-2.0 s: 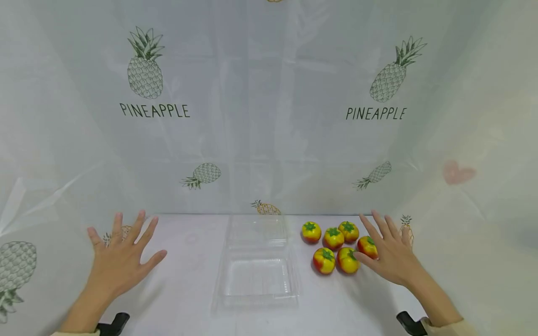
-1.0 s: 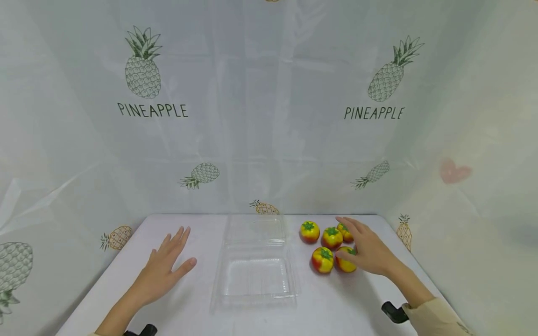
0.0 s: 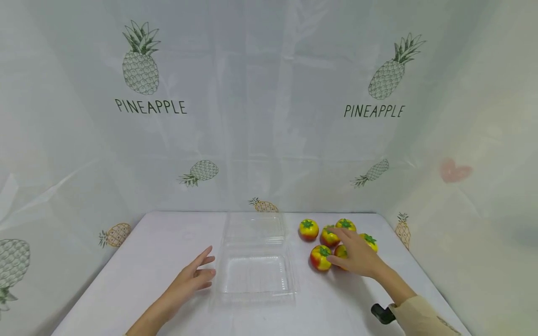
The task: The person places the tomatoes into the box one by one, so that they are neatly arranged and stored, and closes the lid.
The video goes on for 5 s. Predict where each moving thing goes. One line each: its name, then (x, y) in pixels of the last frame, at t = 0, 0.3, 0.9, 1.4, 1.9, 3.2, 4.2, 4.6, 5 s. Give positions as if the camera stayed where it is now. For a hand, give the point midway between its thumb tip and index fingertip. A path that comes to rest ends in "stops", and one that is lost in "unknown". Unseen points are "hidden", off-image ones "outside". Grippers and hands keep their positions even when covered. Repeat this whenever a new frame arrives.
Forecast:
red and yellow tomato: (320, 259) (320, 259) (320, 258) (317, 257) (312, 256) (309, 255) (294, 238) (277, 240) (260, 248)
left hand: (212, 262) (213, 265) (214, 269) (216, 271) (216, 271) (217, 269) (221, 269) stops
right hand: (331, 247) (328, 254) (326, 259) (321, 258) (312, 257) (307, 257) (291, 239) (273, 242) (255, 252)

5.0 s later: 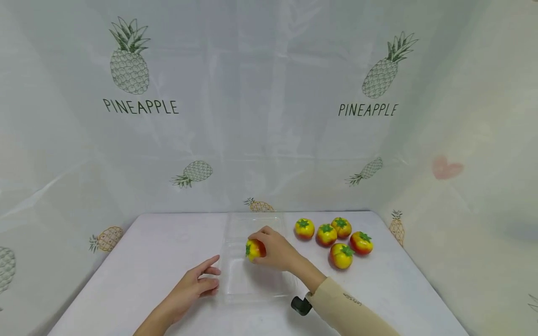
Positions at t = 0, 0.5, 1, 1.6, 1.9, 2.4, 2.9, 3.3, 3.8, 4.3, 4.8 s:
red and yellow tomato: (256, 249) (240, 258) (236, 260) stops
right hand: (251, 253) (235, 261) (229, 263) (227, 263) (225, 263) (230, 258) (281, 245) (334, 249) (353, 258) (350, 260) (346, 258)

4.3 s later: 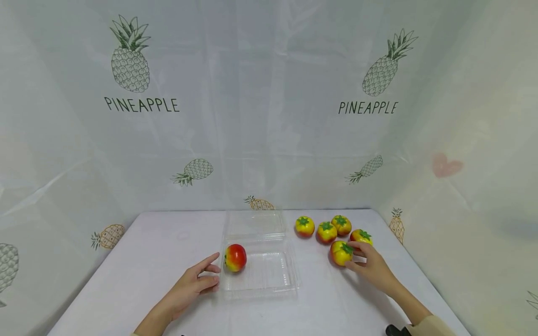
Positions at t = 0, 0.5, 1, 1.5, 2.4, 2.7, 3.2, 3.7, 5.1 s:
red and yellow tomato: (340, 254) (339, 252) (333, 252) (331, 252) (327, 251) (324, 245) (308, 237) (289, 236) (259, 254)
right hand: (350, 257) (346, 256) (336, 255) (332, 255) (329, 255) (325, 249) (308, 241) (287, 240) (254, 259)

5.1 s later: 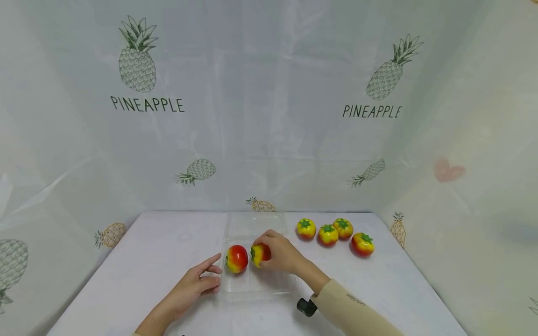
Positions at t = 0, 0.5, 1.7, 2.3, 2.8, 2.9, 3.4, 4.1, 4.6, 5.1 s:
right hand: (256, 260) (252, 264) (261, 252) (300, 228) (308, 227) (308, 227) (309, 230) (305, 224) (303, 224) (298, 229)

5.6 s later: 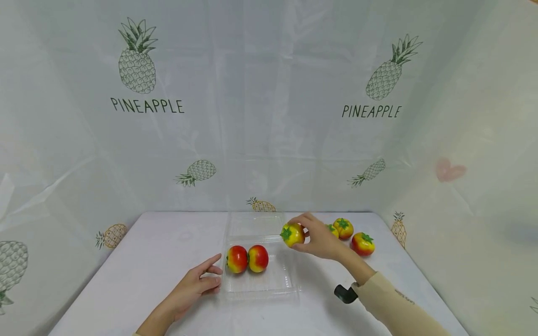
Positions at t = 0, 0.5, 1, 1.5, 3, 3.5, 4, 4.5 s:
red and yellow tomato: (293, 234) (288, 241) (281, 245) (279, 250) (278, 260) stops
right hand: (292, 239) (286, 246) (278, 251) (276, 256) (273, 263) (300, 238) (329, 233) (330, 233)

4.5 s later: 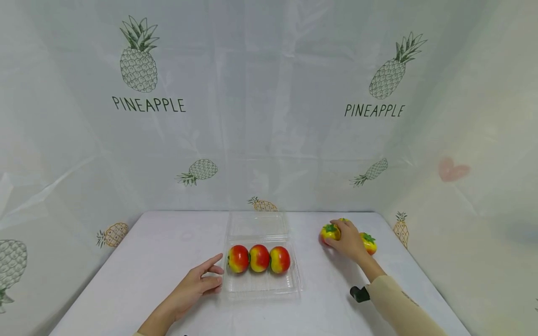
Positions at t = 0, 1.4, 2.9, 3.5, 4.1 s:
red and yellow tomato: (330, 234) (328, 243) (317, 238) (298, 242) (272, 255)
right hand: (332, 233) (336, 242) (319, 239) (299, 242) (270, 254)

